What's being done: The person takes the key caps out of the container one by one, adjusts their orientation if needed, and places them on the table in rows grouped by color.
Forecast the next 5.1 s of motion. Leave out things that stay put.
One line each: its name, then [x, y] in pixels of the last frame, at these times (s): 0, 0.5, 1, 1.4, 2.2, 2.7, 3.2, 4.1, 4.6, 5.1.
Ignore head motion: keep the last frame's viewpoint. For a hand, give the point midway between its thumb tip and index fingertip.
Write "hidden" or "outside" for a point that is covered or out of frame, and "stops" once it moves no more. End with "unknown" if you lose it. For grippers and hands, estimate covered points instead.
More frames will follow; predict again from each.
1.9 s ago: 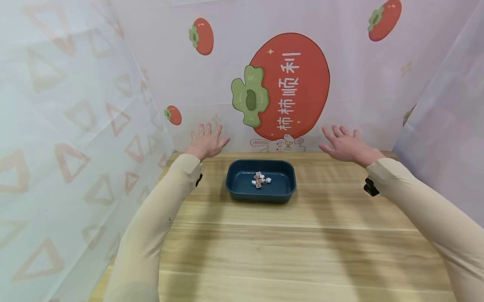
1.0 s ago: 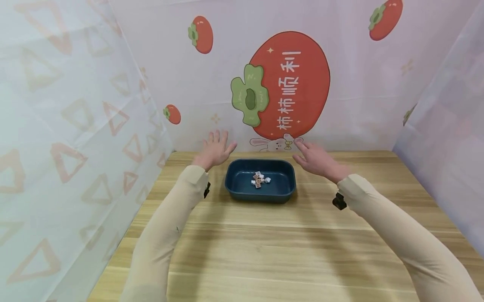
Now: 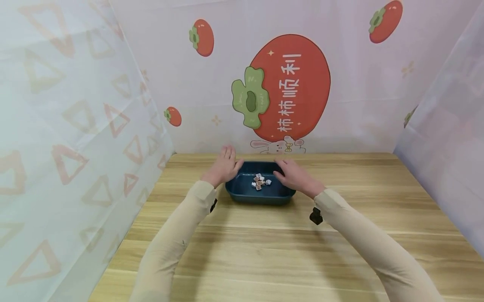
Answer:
white key cap: [268, 182] [268, 182] [268, 182] [268, 182] [267, 182] [268, 181] [268, 181] [270, 180] [279, 178] [286, 176]
left hand: [238, 154] [243, 161] [246, 165] [247, 167] [245, 170] [245, 171] unknown
right hand: [274, 167] [269, 174] [268, 179] [267, 181] [267, 182] [267, 183] [267, 183] [270, 182] [279, 181] [286, 178]

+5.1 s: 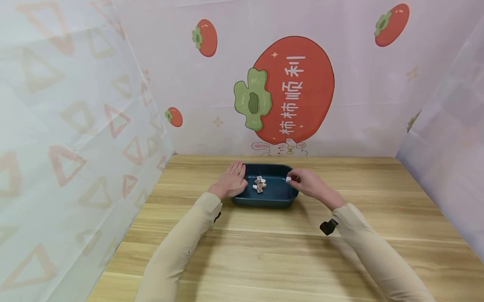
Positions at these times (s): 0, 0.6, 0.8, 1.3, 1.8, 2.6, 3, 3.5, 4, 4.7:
white key cap: [288, 180] [302, 180] [306, 181] [314, 190] [316, 194] stops
right hand: [288, 182] [301, 183] [306, 185] [314, 191] [317, 195] [317, 192] [303, 188] [289, 181] [267, 186] [256, 188]

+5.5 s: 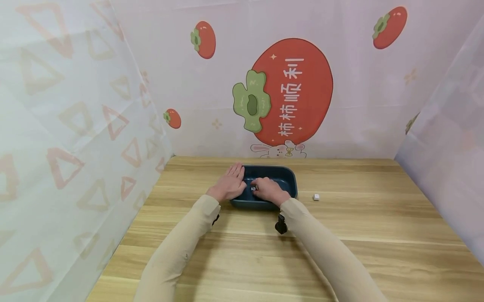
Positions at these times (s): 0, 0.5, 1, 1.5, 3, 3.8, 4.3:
white key cap: [253, 189] [256, 186] [259, 181] [269, 177] [303, 181] [323, 191] [325, 196]
right hand: [252, 190] [254, 187] [261, 182] [267, 179] [301, 184] [322, 193] [325, 197]

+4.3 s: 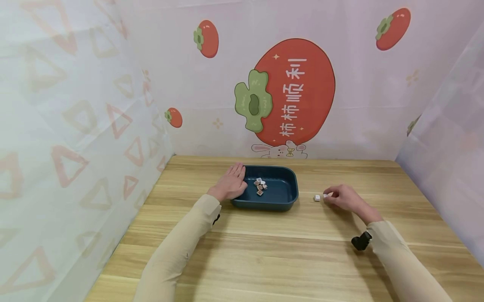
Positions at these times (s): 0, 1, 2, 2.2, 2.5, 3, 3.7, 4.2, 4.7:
right hand: [326, 198] [327, 197] [301, 183] [296, 183] [288, 181] [277, 180] [265, 182] [262, 182] [261, 184]

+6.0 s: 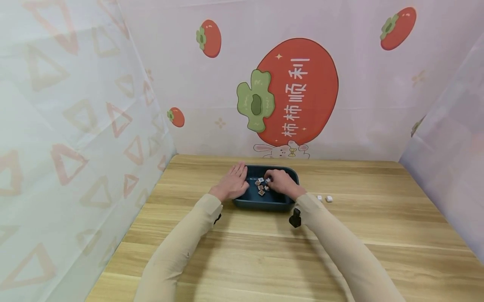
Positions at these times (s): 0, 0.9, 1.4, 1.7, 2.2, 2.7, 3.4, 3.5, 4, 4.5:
white key cap: [268, 180] [274, 178] [289, 177] [300, 179] [319, 184] [331, 190] [340, 197] stops
right hand: [266, 182] [274, 179] [289, 178] [301, 181] [319, 186] [333, 192] [340, 200] stops

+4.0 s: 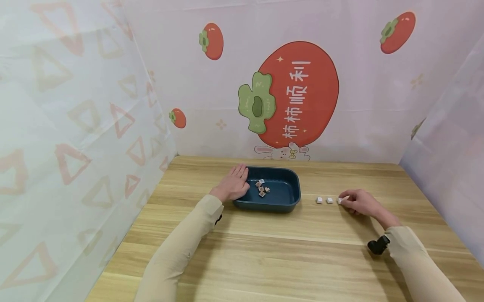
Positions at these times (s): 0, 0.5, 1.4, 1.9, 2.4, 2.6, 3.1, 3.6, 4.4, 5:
right hand: [341, 202] [341, 199] [309, 180] [292, 175] [277, 178] [272, 179] [265, 180] [261, 180] [261, 182] [262, 185]

